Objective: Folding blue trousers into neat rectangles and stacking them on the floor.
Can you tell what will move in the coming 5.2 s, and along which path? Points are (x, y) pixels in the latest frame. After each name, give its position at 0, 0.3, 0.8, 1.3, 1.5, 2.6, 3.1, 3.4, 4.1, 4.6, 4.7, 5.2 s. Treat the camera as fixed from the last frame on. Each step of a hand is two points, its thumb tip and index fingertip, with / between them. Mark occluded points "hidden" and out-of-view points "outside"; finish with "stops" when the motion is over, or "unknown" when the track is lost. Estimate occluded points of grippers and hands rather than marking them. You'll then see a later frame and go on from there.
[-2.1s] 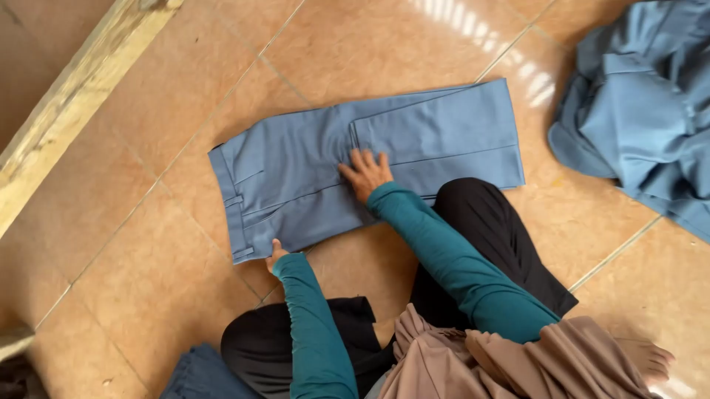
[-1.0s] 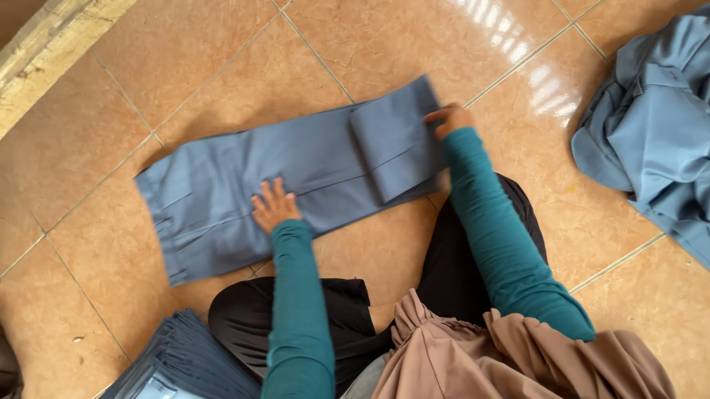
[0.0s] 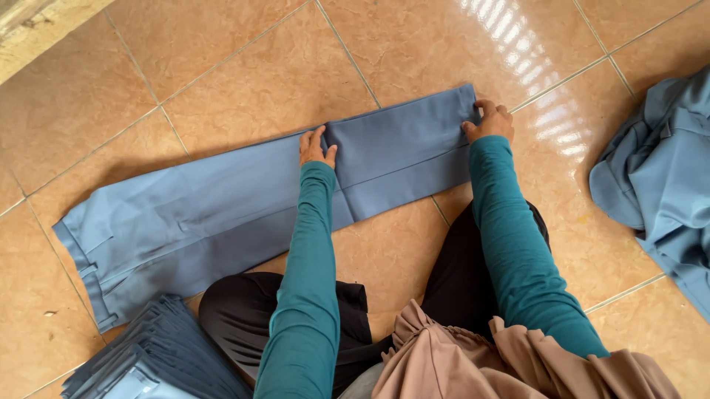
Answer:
blue trousers: (275, 202) (274, 202) (273, 203) (270, 204) (271, 204) (274, 200) (276, 201) (278, 201) (277, 201) (286, 204) stops
left hand: (334, 147)/(323, 128) (333, 145)/(319, 124) (323, 146)/(317, 127) (314, 131)/(310, 132) (315, 127)/(312, 127) (315, 127)/(309, 119) (345, 169)/(327, 150) (346, 168)/(331, 149) (352, 168)/(335, 150) (362, 165)/(344, 149) (367, 166)/(349, 149) (373, 162)/(355, 146)
right hand: (467, 124)/(479, 106) (464, 122)/(479, 114) (472, 112)/(483, 107) (469, 132)/(481, 110) (470, 131)/(478, 114) (461, 131)/(490, 111) (476, 123)/(491, 111) (403, 134)/(414, 109) (416, 126)/(425, 96) (454, 109)/(457, 83) (461, 109)/(464, 84) (533, 124)/(556, 98)

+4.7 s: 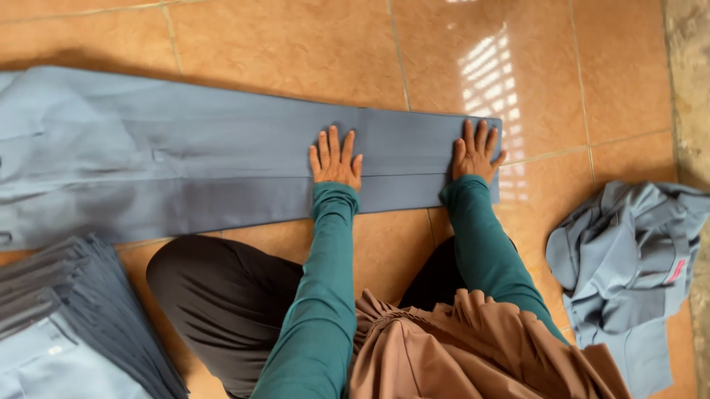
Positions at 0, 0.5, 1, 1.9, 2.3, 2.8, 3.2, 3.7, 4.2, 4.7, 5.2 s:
blue trousers: (253, 161) (241, 164) (237, 166) (341, 166) (291, 151) (281, 153) (283, 150) (278, 159) (271, 167) (263, 167) (269, 175)
left hand: (362, 155)/(351, 132) (367, 155)/(356, 132) (361, 158)/(351, 135) (435, 182)/(427, 169) (306, 151)/(325, 152) (306, 185)/(286, 171) (304, 183)/(279, 156) (348, 166)/(340, 143) (348, 171)/(342, 149) (354, 173)/(344, 151) (357, 173)/(348, 152)
right hand: (459, 141)/(467, 122) (485, 176)/(504, 164) (483, 167)/(493, 161) (564, 174)/(553, 152) (375, 181)/(382, 147) (393, 163)/(392, 150) (393, 155)/(394, 142) (385, 158)/(396, 135) (332, 175)/(340, 146) (423, 154)/(443, 139) (439, 178)/(461, 169)

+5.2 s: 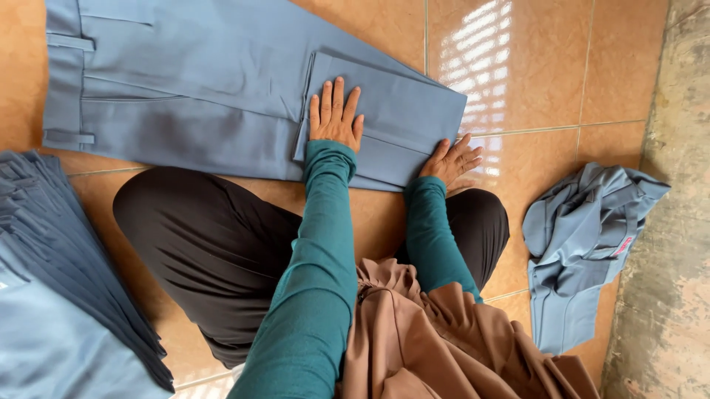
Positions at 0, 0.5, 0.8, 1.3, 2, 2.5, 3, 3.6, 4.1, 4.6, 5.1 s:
blue trousers: (253, 94) (249, 90) (256, 90) (262, 89) (262, 89) (263, 89) (293, 59) (342, 69) (412, 107) (393, 110) (415, 108)
left hand: (363, 115)/(358, 87) (363, 112)/(358, 84) (365, 111)/(360, 83) (365, 109)/(362, 81) (363, 109)/(360, 81) (363, 112)/(360, 83) (373, 144)/(356, 107) (401, 169)/(402, 114) (445, 198)/(433, 184) (444, 222)/(429, 205) (354, 128)/(349, 118)
right hand: (446, 138)/(469, 132) (436, 115)/(449, 97) (402, 106)/(421, 83) (458, 89)/(477, 73) (446, 115)/(466, 102) (431, 135)/(449, 120) (461, 111)/(481, 96) (506, 146)/(502, 133) (529, 107)/(538, 78) (416, 153)/(425, 123) (442, 135)/(452, 110)

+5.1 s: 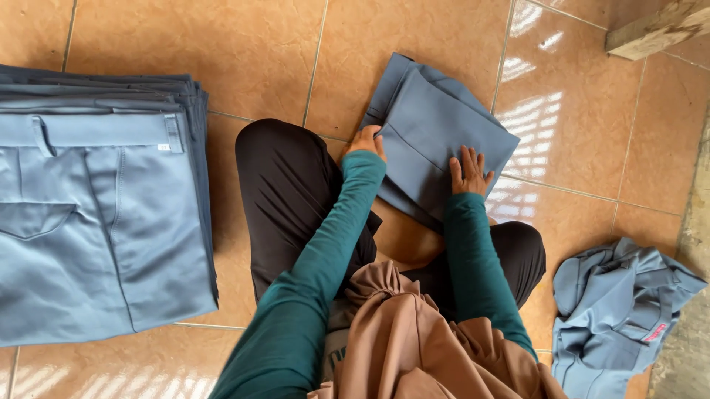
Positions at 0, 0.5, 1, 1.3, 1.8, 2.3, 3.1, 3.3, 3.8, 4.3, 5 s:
blue trousers: (433, 135) (424, 136) (415, 136) (416, 135) (412, 124) (408, 126) (405, 122) (411, 119) (405, 118) (407, 126) (403, 127)
left hand: (381, 139)/(379, 132) (409, 147)/(410, 121) (395, 150)/(389, 125) (393, 145)/(388, 121) (395, 136)/(392, 112) (391, 138)/(387, 115) (386, 134)/(383, 112) (381, 137)/(380, 116) (385, 131)/(382, 108) (388, 130)/(384, 108) (383, 135)/(381, 112)
right hand: (450, 159)/(462, 145) (434, 162)/(450, 145) (444, 146)/(453, 129) (398, 128)/(413, 104) (466, 114)/(489, 107) (469, 161)/(488, 157) (453, 100)/(475, 93) (377, 126)/(387, 107) (431, 127)/(451, 114) (472, 107)/(490, 103) (460, 155)/(480, 149)

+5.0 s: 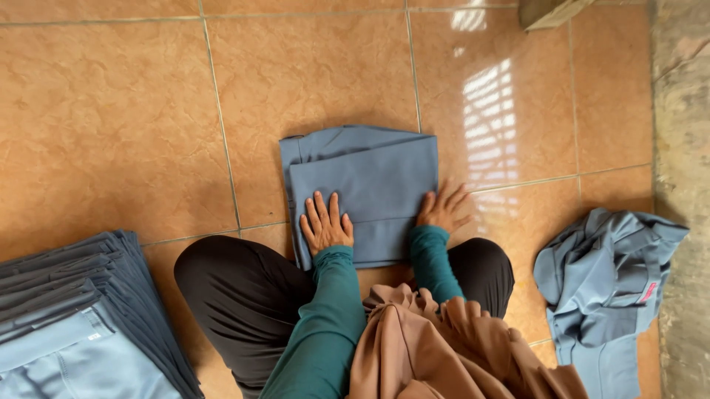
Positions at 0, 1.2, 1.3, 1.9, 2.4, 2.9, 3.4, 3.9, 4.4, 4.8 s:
blue trousers: (363, 191) (378, 210) (378, 215) (358, 242) (373, 205) (390, 208) (387, 204) (390, 206) (393, 202) (385, 207)
left hand: (345, 214)/(334, 193) (325, 238)/(295, 225) (327, 238)/(300, 227) (416, 262)/(368, 225) (298, 236)/(279, 216) (386, 257)/(394, 237) (317, 198)/(311, 175) (379, 203)/(383, 180) (402, 246)/(415, 229) (340, 215)/(334, 193)
right hand: (428, 193)/(446, 179) (373, 298)/(387, 254) (375, 301)/(388, 257) (375, 265)/(399, 251) (395, 260)/(407, 240) (407, 237)/(418, 219) (412, 239)/(422, 220) (414, 241)/(425, 222) (411, 240)/(421, 221) (408, 241)/(418, 221)

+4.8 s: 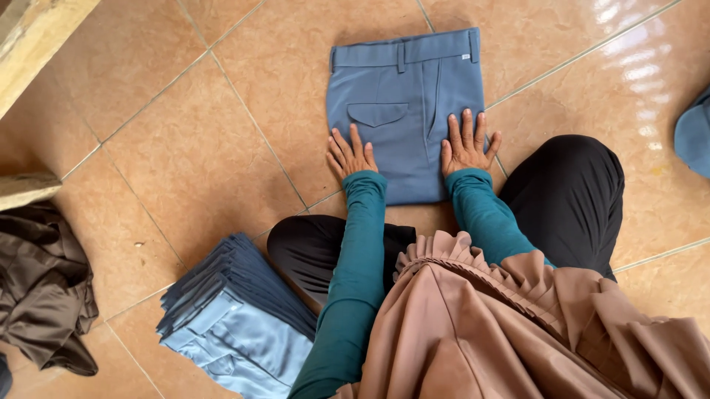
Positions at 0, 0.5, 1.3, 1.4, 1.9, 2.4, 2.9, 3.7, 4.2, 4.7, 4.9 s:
blue trousers: (405, 116) (407, 117) (351, 153) (313, 184) (224, 369) (215, 342) (215, 342) (215, 342) hidden hidden hidden
left hand: (370, 144)/(354, 126) (370, 144)/(339, 139) (300, 170)/(288, 164) (265, 202)/(254, 195) outside (206, 363)/(166, 395) (294, 204)/(266, 196) (359, 139)/(337, 119) (465, 118)/(457, 86) (527, 129)/(535, 93) (539, 114)/(541, 78)
right hand: (443, 142)/(450, 115) (454, 130)/(476, 101) (392, 146)/(398, 130) (349, 178)/(357, 161) (254, 377)/(245, 345) (274, 316)/(262, 300) (324, 192)/(322, 172) (407, 136)/(418, 107) (519, 126)/(545, 103) (557, 130)/(613, 95) (562, 125)/(590, 82)

